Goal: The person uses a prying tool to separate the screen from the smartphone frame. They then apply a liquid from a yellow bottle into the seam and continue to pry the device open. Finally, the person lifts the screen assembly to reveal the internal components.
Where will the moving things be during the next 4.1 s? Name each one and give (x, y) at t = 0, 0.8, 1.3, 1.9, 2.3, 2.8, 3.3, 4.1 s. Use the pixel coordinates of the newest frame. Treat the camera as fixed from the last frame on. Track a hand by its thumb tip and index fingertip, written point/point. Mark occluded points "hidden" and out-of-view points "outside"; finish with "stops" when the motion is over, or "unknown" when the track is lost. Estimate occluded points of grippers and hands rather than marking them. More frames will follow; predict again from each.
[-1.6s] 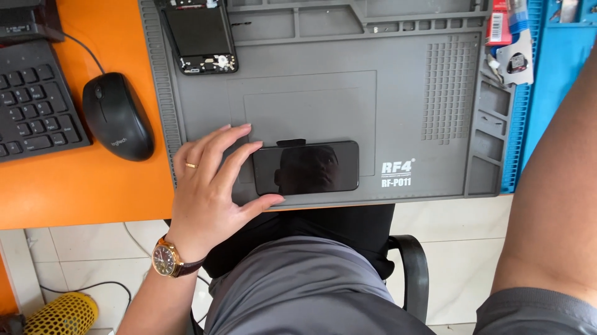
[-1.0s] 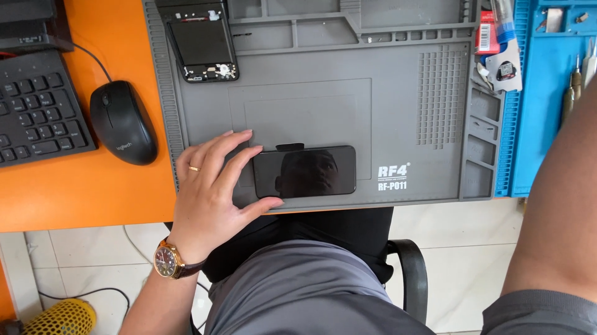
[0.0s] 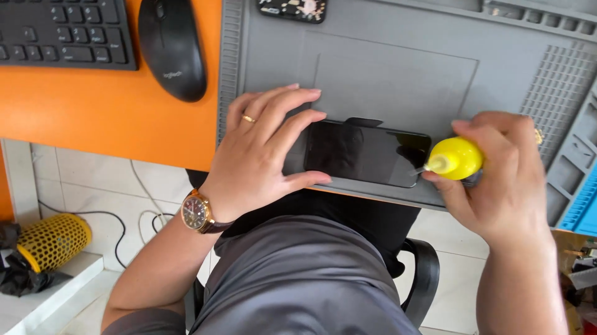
black smartphone: (368, 154) (368, 154) (368, 154) (368, 154) (373, 163) (372, 173) (360, 181) (374, 188)
yellow needle-tip bottle: (455, 158) (452, 158) (451, 159) (457, 163) (525, 122) (519, 120) stops
thin metal prying card: (364, 122) (364, 122) (364, 122) (364, 122) (369, 153) (364, 188) (381, 195) hidden
left hand: (337, 177)/(319, 118) (335, 178)/(319, 117) (335, 179)/(318, 117) (336, 178)/(319, 118) (337, 174)/(322, 130) (333, 171)/(324, 154) (327, 164)/(324, 164) (327, 176)/(335, 188)
right hand: (427, 175)/(466, 126) (410, 168)/(450, 125) (412, 169)/(452, 127) (419, 173)/(463, 129) (494, 130)/(553, 89) (375, 226)/(409, 189) (369, 185)/(380, 180) (365, 190)/(378, 178)

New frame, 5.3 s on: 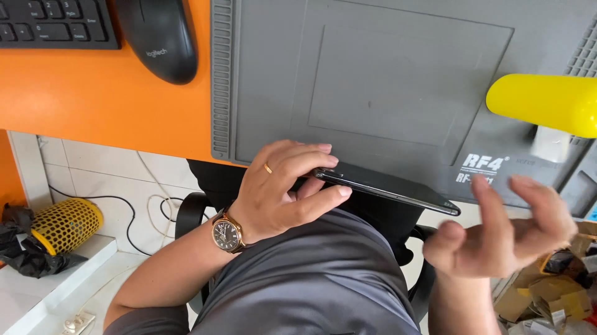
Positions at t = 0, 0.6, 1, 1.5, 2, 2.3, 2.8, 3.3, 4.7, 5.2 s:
black smartphone: (384, 187) (377, 181) (379, 179) (380, 178) (378, 157) (365, 152) (364, 155) (364, 156) (364, 157) (363, 166)
yellow needle-tip bottle: (546, 103) (546, 103) (546, 103) (546, 103) (546, 103) (517, 164) (493, 200) (498, 205) (540, 226) (545, 156)
left hand: (308, 167)/(346, 188) (347, 191)/(355, 189) (369, 193)/(380, 188) (368, 195)/(398, 194) (374, 153)/(396, 162) (372, 156)/(378, 160) (377, 164)/(374, 162) (376, 165)/(376, 164) (379, 170)/(373, 166) (370, 189)/(354, 183)
right hand: (460, 224)/(479, 178) (415, 182)/(426, 173) (417, 171)/(425, 174) (412, 176)/(424, 172) (541, 130)/outside (478, 174)/(539, 131) (462, 218)/(503, 159) (476, 226)/(510, 161) (503, 243)/(554, 181) unknown

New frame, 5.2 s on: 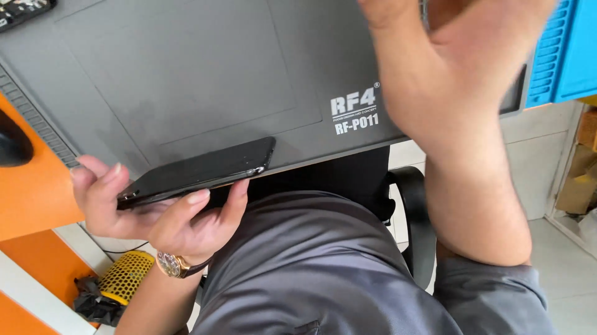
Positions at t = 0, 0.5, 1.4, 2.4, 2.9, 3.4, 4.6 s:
black smartphone: (198, 173) (204, 174) (195, 183) (206, 180) (185, 163) stops
yellow needle-tip bottle: (374, 74) outside outside outside outside hidden (468, 136)
left hand: (239, 186)/(205, 193) (240, 190)/(214, 192) (230, 207)/(227, 192) (268, 176)/(252, 192) (233, 144)/(227, 163) (242, 147)/(229, 161) (232, 150)/(228, 164)

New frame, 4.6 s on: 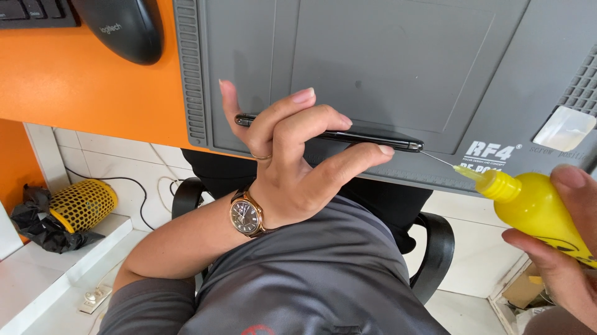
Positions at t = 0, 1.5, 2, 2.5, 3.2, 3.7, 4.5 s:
black smartphone: (329, 133) (329, 126) (338, 133) (346, 144) (342, 141) (341, 137) (342, 129)
yellow needle-tip bottle: (548, 212) hidden outside stops
left hand: (387, 138)/(382, 149) (340, 125)/(357, 156) (388, 157)/(370, 161) (351, 153)/(350, 151) (305, 159)/(292, 139) (288, 158)/(271, 129) (382, 141)/(384, 144)

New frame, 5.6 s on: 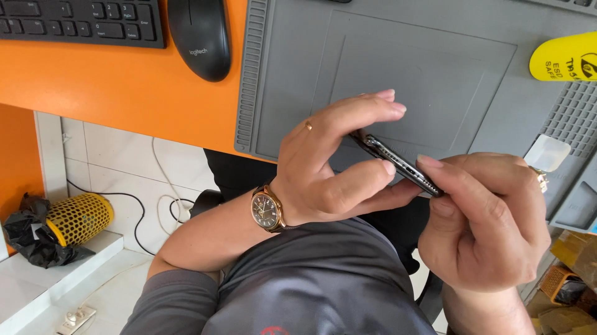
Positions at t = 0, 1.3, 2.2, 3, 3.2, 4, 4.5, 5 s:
black smartphone: (399, 165) (330, 125) (294, 101) (357, 140) (360, 140) (360, 142) (357, 143) (372, 150)
left hand: (418, 172)/(378, 174) (357, 135)/(332, 126) (314, 111)/(272, 131) (330, 158)/(310, 133) (336, 159)/(313, 133) (371, 180)/(362, 152) (398, 194)/(395, 168) (365, 173)/(351, 150)
right hand: (452, 193)/(433, 163) (360, 151)/(350, 129) (349, 146)/(345, 129) (443, 157)/(411, 147) (452, 155)/(410, 148) (435, 160)/(404, 145) (418, 164)/(400, 147) (407, 154)/(413, 153)

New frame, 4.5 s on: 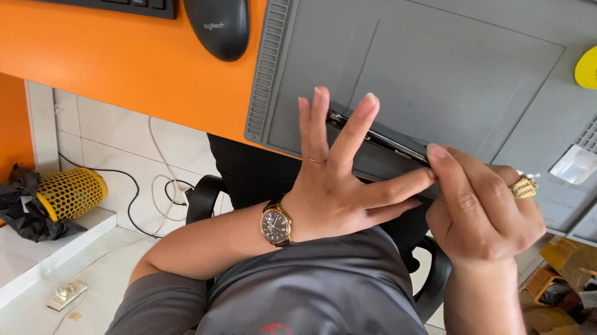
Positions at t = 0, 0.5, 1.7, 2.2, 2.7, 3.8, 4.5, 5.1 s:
black smartphone: (387, 142) (405, 151) (371, 205) (381, 150) (383, 152) (362, 164) (367, 143) (370, 142)
left hand: (424, 199)/(428, 172) (395, 176)/(385, 151) (326, 162)/(422, 214) (338, 110)/(413, 170) (337, 107)/(431, 150) (320, 230)/(402, 125) (308, 180)/(411, 117) (309, 169)/(409, 118)
right hand: (457, 171)/(436, 150) (441, 159)/(448, 158) (459, 182)/(481, 140) unknown

